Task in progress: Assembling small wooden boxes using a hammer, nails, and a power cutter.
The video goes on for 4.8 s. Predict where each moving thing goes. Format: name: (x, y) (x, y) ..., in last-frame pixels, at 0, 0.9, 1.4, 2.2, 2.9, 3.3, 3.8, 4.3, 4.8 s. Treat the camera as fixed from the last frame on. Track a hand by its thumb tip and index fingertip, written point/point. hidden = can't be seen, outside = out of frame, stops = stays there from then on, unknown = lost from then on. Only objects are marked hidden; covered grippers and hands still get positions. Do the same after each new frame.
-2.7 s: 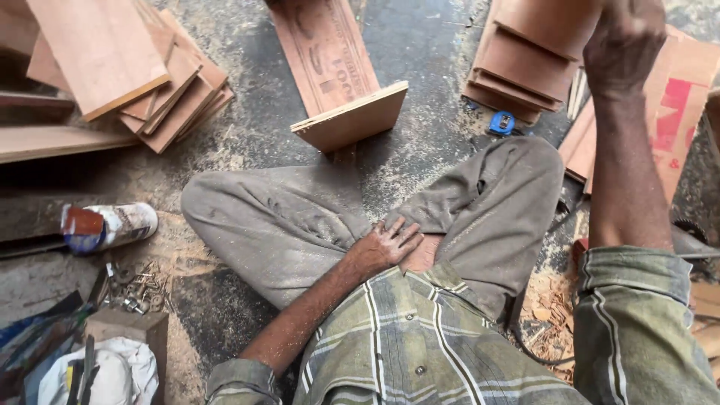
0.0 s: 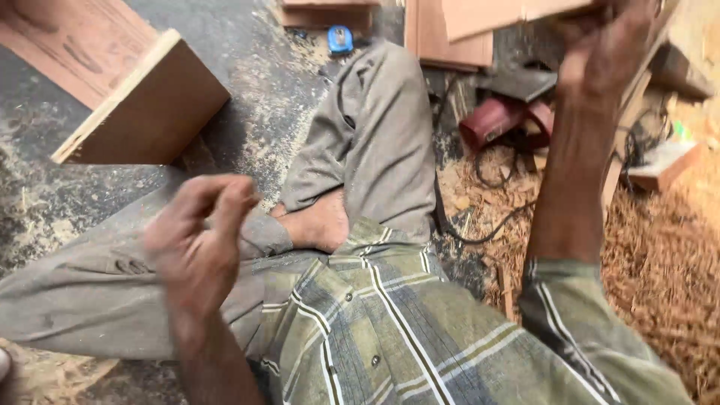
flat plywood panel: hidden outside outside outside (33, 195) stops
three-sided plywood box frame: (112, 81) (119, 222) (104, 199) (112, 188) (140, 201) stops
left hand: (233, 190)/(239, 188) outside outside outside outside outside (106, 386)/(132, 367) outside outside

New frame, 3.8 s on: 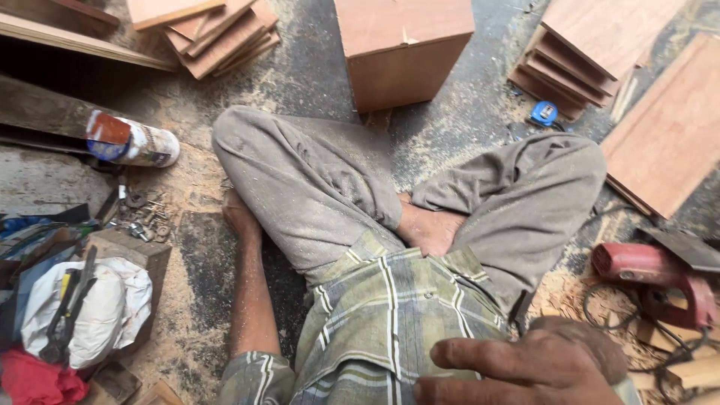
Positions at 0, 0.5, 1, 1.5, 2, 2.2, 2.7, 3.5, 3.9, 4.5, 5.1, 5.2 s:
claw hammer: hidden hidden hidden (544, 237) (541, 251) (557, 254) (605, 61) (478, 87) (491, 154) (476, 158) (547, 19) outside
small steel nail: hidden (181, 163) (287, 56) (363, 49) (410, 44) (415, 56) (436, 55) (426, 57) (419, 57) stops
left hand: (236, 187)/(252, 192) (188, 167)/(188, 162) (281, 67)/(278, 61) (390, 60)/(400, 43) (402, 46)/(399, 19) (407, 56)/(407, 28) (430, 60)/(431, 38) (420, 60)/(422, 41) (417, 71)/(416, 46) (411, 65)/(414, 53) (410, 64)/(408, 65) (413, 64)/(410, 63)
right hand: (504, 395)/(474, 378) (478, 375)/(459, 347) (602, 394)/(589, 341) (528, 281)/(542, 282) (532, 257)/(542, 258) (555, 240)/(550, 243) (589, 117)/(590, 120) (480, 111)/(493, 109) (496, 170)/(488, 181) (481, 177)/(471, 184) (549, 66)/(552, 60) (574, 40)/(577, 32)

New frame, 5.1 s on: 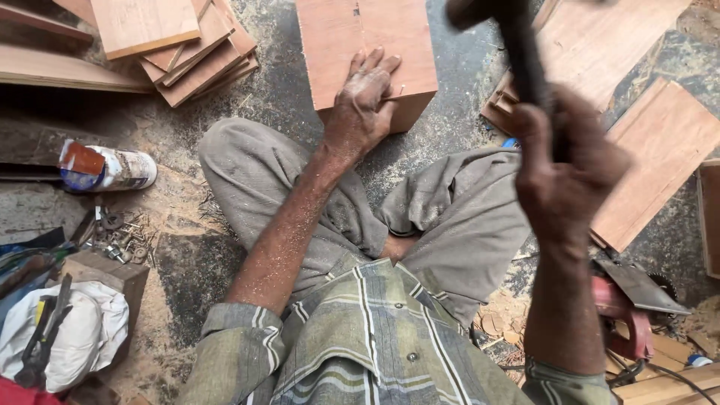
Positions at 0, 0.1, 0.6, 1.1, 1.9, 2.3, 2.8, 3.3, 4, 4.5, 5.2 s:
claw hammer: (523, 62) (673, 44) (665, 48) (536, 155) (458, 220) (459, 212) (458, 207) (453, 212) (457, 212) (462, 212) (458, 188)
left hand: (393, 91)/(391, 92) (396, 91)/(393, 91) (390, 93)/(394, 76) (386, 99)/(388, 78) (195, 185)/(189, 180) (233, 226)/(235, 228) (225, 232)/(228, 231) (223, 230)/(221, 227) (231, 236)/(224, 233) (220, 245)/(218, 240) (259, 231)/(255, 230)
right hand: (525, 111)/(528, 104) (546, 93)/(550, 84) (576, 87)/(580, 81) (583, 121)/(588, 106) (458, 227)/(458, 235) (454, 230)/(458, 235) (454, 227)/(456, 230) (451, 231)/(459, 234) (452, 231)/(461, 233) (458, 231)/(467, 232) (456, 210)/(462, 216)

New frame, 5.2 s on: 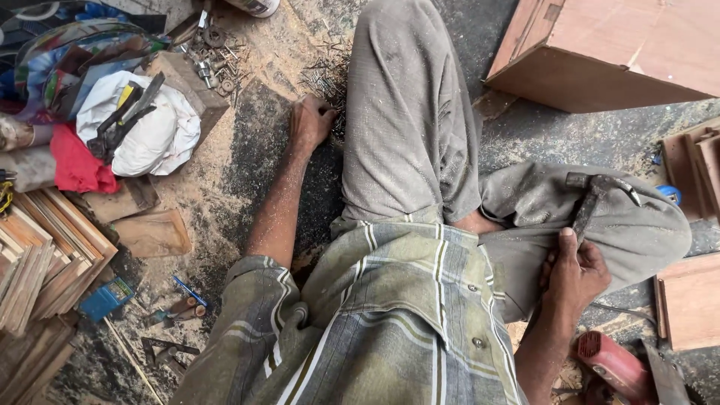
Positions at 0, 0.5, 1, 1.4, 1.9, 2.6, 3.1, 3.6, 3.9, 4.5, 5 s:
flat plywood panel: (647, 34) (647, 34) (647, 34) (647, 34) (647, 34) (647, 34) (647, 34) (647, 34) (647, 34) (647, 34) (698, 23)
three-sided plywood box frame: (574, 77) (574, 77) (574, 77) (574, 77) (574, 77) (574, 77) (574, 77) (574, 77) (574, 77) (574, 77) (614, 91)
claw hammer: (585, 214) (584, 212) (579, 218) (629, 197) outside outside outside outside outside (699, 121) (554, 274)
small steel nail: hidden (314, 98) (530, 46) (612, 47) (608, 45) (607, 50) hidden hidden hidden hidden hidden
left hand: (333, 111)/(328, 107) (308, 97)/(310, 97) (521, 43)/(530, 34) (614, 44)/outside (618, 47)/outside outside outside (633, 5)/(591, 1) outside outside (650, 6)/(589, 5)
right hand: (565, 231)/(563, 240) (567, 231)/(563, 243) (552, 235)/(551, 240) (585, 224)/(575, 230) (658, 153)/(669, 158) (687, 166)/(698, 169) (709, 149)/(712, 149) (685, 154)/(683, 154) outside (619, 160)/(626, 169) (540, 285)/(547, 292)

